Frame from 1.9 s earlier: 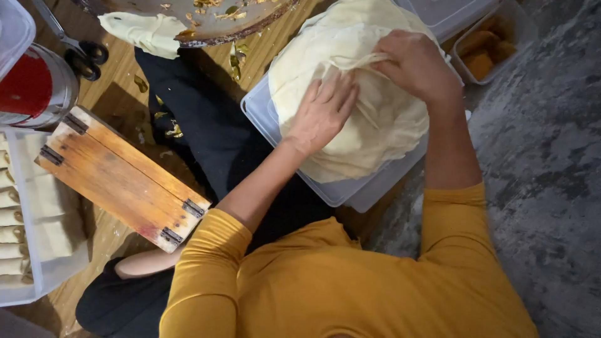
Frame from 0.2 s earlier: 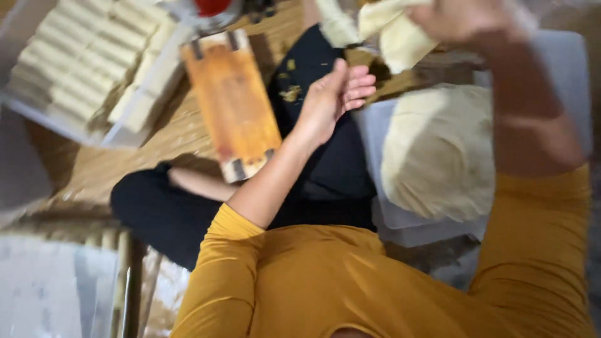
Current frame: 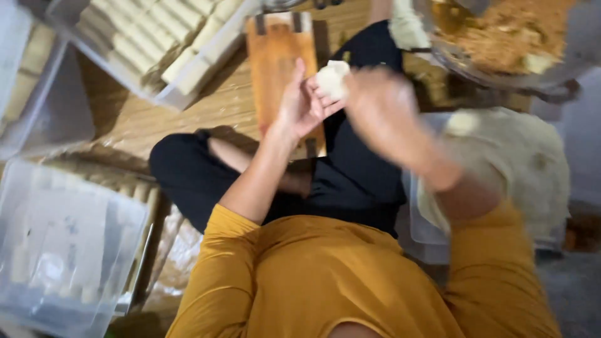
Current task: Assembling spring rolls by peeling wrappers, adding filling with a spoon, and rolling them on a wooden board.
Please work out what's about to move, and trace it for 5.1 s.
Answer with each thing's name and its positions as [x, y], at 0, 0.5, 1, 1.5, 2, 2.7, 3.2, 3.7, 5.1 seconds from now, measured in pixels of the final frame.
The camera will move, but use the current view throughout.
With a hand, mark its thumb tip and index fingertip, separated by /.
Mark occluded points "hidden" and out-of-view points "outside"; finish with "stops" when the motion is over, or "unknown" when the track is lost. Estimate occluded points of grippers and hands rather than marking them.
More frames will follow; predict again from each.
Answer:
thin pale spring roll wrapper: [332, 80] [255, 108] [262, 86] [284, 85] [278, 13] [286, 75] [285, 72] [286, 77] [284, 77]
left hand: [297, 61]/[325, 82] [236, 93]/[248, 94] [235, 90]/[222, 42] [259, 63]/[261, 67] [256, 25]/[263, 16] [279, 119]/[272, 97] [295, 113]/[289, 100] [292, 120]/[290, 110] [273, 115]/[273, 108]
right hand: [355, 94]/[356, 91] [280, 79]/[273, 52] [277, 83]/[274, 73] [296, 57]/[293, 52] [296, 21]/[292, 14] [299, 108]/[294, 103] [301, 99]/[296, 93] [304, 96]/[305, 97] [296, 71]/[290, 63]

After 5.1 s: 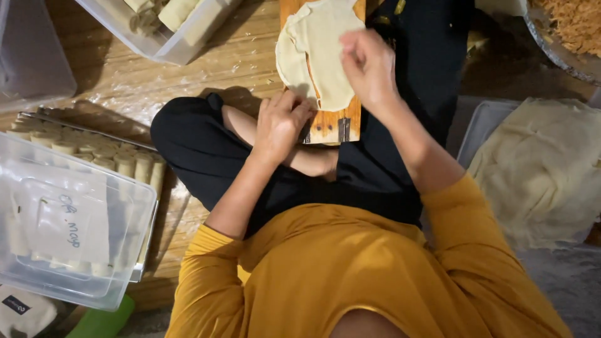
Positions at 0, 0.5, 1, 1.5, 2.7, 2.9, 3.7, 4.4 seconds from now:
thin pale spring roll wrapper: [317, 54] [320, 54] [322, 52] [331, 56] [326, 62] [327, 62] [332, 52] [332, 52]
left hand: [310, 113]/[309, 103] [316, 110]/[314, 105] [324, 115]/[318, 113] [307, 9]/[303, 5] [293, 1]/outside [295, 3]/outside [269, 6]/[269, 12] [263, 38]/[263, 36]
right hand: [343, 57]/[339, 47] [322, 106]/[324, 106] [322, 115]/[324, 110] [344, 135]/[341, 128] outside outside outside outside

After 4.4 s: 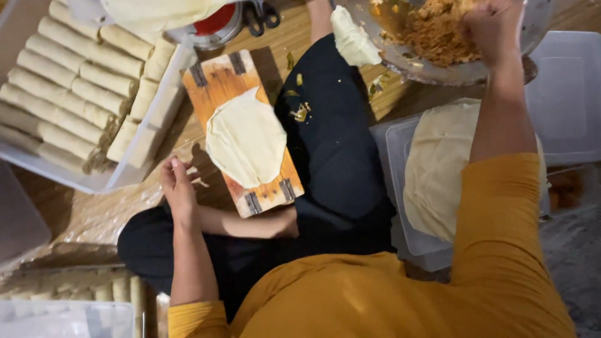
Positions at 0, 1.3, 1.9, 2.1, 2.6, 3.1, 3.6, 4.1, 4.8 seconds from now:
left hand: [175, 163]/[178, 158] [225, 189]/[226, 181] [236, 187]/[236, 177] [246, 190]/[238, 173] [248, 187]/[240, 171] [226, 192]/[219, 180] [235, 195]/[227, 188] [238, 194]/[235, 186] [248, 195]/[240, 182]
right hand: [465, 21]/[468, 31] [256, 175]/[249, 175] [258, 173]/[254, 172] [254, 178]/[252, 178] [257, 178]/[255, 177] [484, 75]/[481, 78] [249, 192]/[249, 187] [258, 186]/[259, 184] [289, 178]/[288, 169]

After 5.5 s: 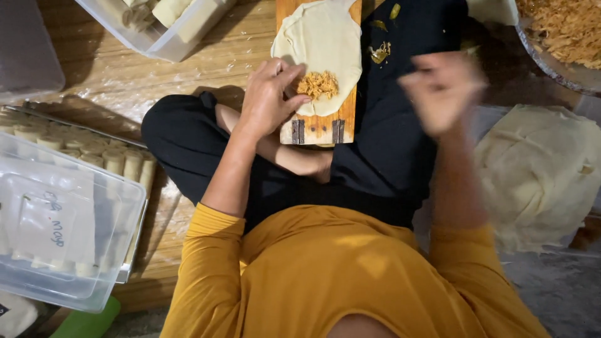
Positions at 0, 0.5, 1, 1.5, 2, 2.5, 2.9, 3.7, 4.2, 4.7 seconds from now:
thin pale spring roll wrapper: [317, 52] [317, 52] [322, 48] [324, 40] [326, 31] [327, 28] [327, 31] [323, 37] [318, 45] [312, 41]
portion of orange shredded filling: [317, 84] [317, 84] [320, 76] [320, 76] [321, 70] hidden hidden hidden hidden hidden
left hand: [308, 100]/[304, 70] [300, 92]/[302, 78] [317, 100]/[313, 103] [325, 96]/[323, 96] [328, 83]/[328, 84] [314, 64]/[335, 25] [303, 59]/[314, 33] [341, 105]/[331, 64] [340, 100]/[337, 69] [328, 99]/[330, 67]
right hand: [406, 80]/[418, 83] [320, 95]/[318, 77] [325, 108]/[331, 101] [328, 105]/[332, 100] [336, 83]/[334, 82] [335, 59]/[337, 55] [337, 57]/[338, 55] [352, 59]/[353, 37] [345, 124]/[355, 98] [337, 129]/[354, 100]

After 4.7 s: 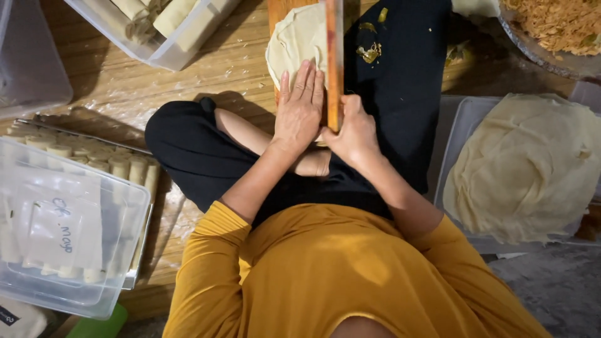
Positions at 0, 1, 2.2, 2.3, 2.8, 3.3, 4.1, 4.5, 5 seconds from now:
thin pale spring roll wrapper: [299, 45] [293, 48] [293, 44] [292, 45] [288, 40] [282, 41] [300, 44] [295, 44] [290, 40]
left hand: [319, 101]/[318, 69] [276, 89]/[275, 87] [296, 79]/[292, 76] [296, 76]/[290, 73] [309, 79]/[291, 59] [312, 79]/[290, 56] [275, 70]/[273, 51] [262, 26]/[267, 17] [274, 16]/[292, 7]
right hand: [329, 130]/[344, 100] [286, 86]/[289, 88] [282, 46]/[286, 27] [286, 44]/[288, 23] [286, 34]/[289, 37] [277, 20]/[288, 22] [338, 72]/[337, 70] [295, 47]/[297, 40] [291, 42]/[290, 45]

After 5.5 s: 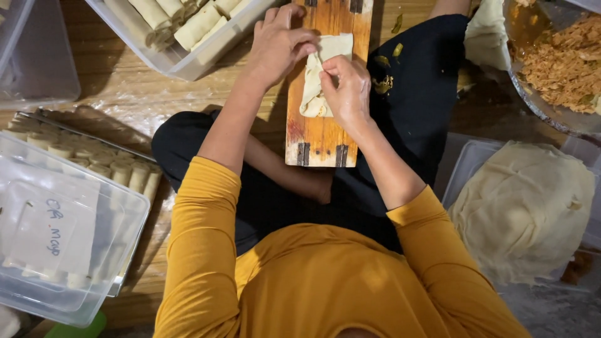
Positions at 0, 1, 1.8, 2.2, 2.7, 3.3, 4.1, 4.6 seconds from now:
thin pale spring roll wrapper: [321, 71] [325, 71] [326, 68] [321, 74] [332, 74] [339, 72] [341, 65] [341, 66]
left hand: [318, 51]/[318, 41] [313, 107]/[309, 101] [324, 116]/[320, 100] [331, 120]/[325, 94] [327, 118]/[322, 99] [325, 114]/[330, 96] [328, 75]/[330, 74] [319, 100]/[320, 86]
right hand: [327, 73]/[326, 71] [325, 73]/[326, 76] [321, 73]/[323, 78] [316, 58]/[318, 65] [348, 65]/[349, 55] [349, 113]/[346, 103] [355, 82]/[351, 82] [352, 99]/[351, 84]

